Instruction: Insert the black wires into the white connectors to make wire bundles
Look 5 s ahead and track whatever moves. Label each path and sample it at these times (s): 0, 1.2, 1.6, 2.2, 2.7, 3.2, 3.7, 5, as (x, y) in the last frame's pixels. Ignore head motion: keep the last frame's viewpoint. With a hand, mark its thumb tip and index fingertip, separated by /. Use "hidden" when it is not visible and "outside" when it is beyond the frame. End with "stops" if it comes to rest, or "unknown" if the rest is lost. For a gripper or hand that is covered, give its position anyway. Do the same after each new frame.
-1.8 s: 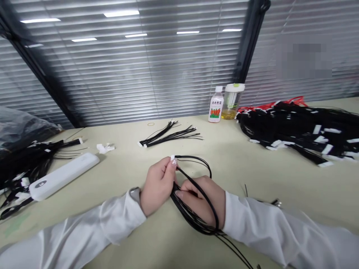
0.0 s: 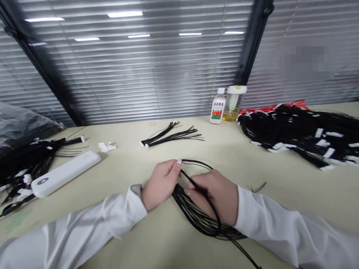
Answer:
looped black wire bundle with white connectors: (196, 206) (198, 207) (199, 195) (199, 197) (200, 198) (202, 202) (203, 205) (193, 183)
left hand: (182, 161)/(178, 178) (184, 160)/(181, 177) (181, 158)/(179, 173) (179, 159)/(182, 174) (178, 160)/(181, 174) (182, 164)/(183, 178) (185, 168)/(185, 181) (170, 153)/(174, 165)
right hand: (192, 193)/(198, 201) (192, 192)/(196, 199) (211, 165)/(212, 166) (208, 152)/(208, 151) (197, 168)/(203, 179) (196, 169)/(200, 180) (197, 169)/(199, 178) (200, 181)/(208, 190)

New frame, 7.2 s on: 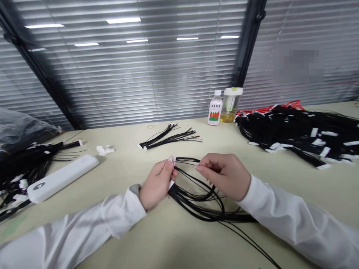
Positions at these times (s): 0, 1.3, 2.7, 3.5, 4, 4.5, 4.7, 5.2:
looped black wire bundle with white connectors: (196, 196) (196, 196) (202, 208) (194, 184) (190, 181) (191, 186) stops
left hand: (175, 158)/(175, 173) (174, 159)/(175, 174) (184, 166)/(183, 185) (172, 155)/(173, 169) (168, 153)/(171, 165) (170, 153)/(173, 167) stops
right hand: (197, 167)/(202, 174) (201, 171)/(200, 177) (195, 173)/(194, 179) (205, 157)/(211, 164) (204, 177)/(209, 184) (193, 185)/(194, 182) (191, 185)/(191, 180) (191, 180)/(195, 181)

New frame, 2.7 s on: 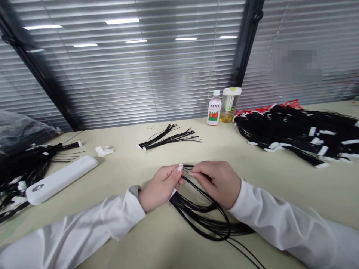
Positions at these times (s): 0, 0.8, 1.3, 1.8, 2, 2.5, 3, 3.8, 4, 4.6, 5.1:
looped black wire bundle with white connectors: (201, 208) (193, 184) (189, 181) (190, 186) (191, 187) (191, 187) (191, 190) (193, 191) (192, 191) (194, 186) (195, 188)
left hand: (183, 166)/(182, 185) (171, 155)/(173, 169) (167, 153)/(171, 166) (168, 153)/(172, 168) (170, 154)/(173, 169) (171, 154)/(173, 168) (171, 154)/(174, 168) (172, 156)/(175, 169) stops
right hand: (194, 173)/(193, 179) (203, 157)/(210, 164) (203, 177)/(208, 184) (192, 185)/(193, 182) (190, 185)/(190, 181) (190, 180)/(194, 181) (187, 189)/(192, 198) (188, 187)/(189, 192) (188, 187)/(188, 192) (207, 156)/(204, 156) (212, 156)/(204, 147)

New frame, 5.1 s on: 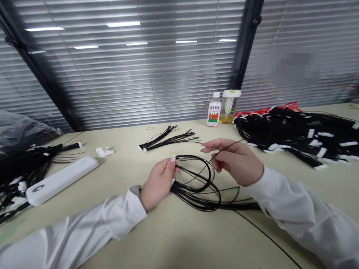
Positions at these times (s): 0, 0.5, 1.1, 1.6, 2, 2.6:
looped black wire bundle with white connectors: (196, 189) (197, 191) (200, 200) (205, 209) (205, 209) (208, 214)
left hand: (176, 158)/(177, 172) (177, 159)/(178, 173) (178, 164)/(182, 176) (181, 173)/(183, 189) (182, 173)/(184, 189) (187, 174)/(186, 189)
right hand: (213, 157)/(205, 148) (264, 125)/(250, 123) (197, 170)/(201, 176) (195, 174)/(199, 180) stops

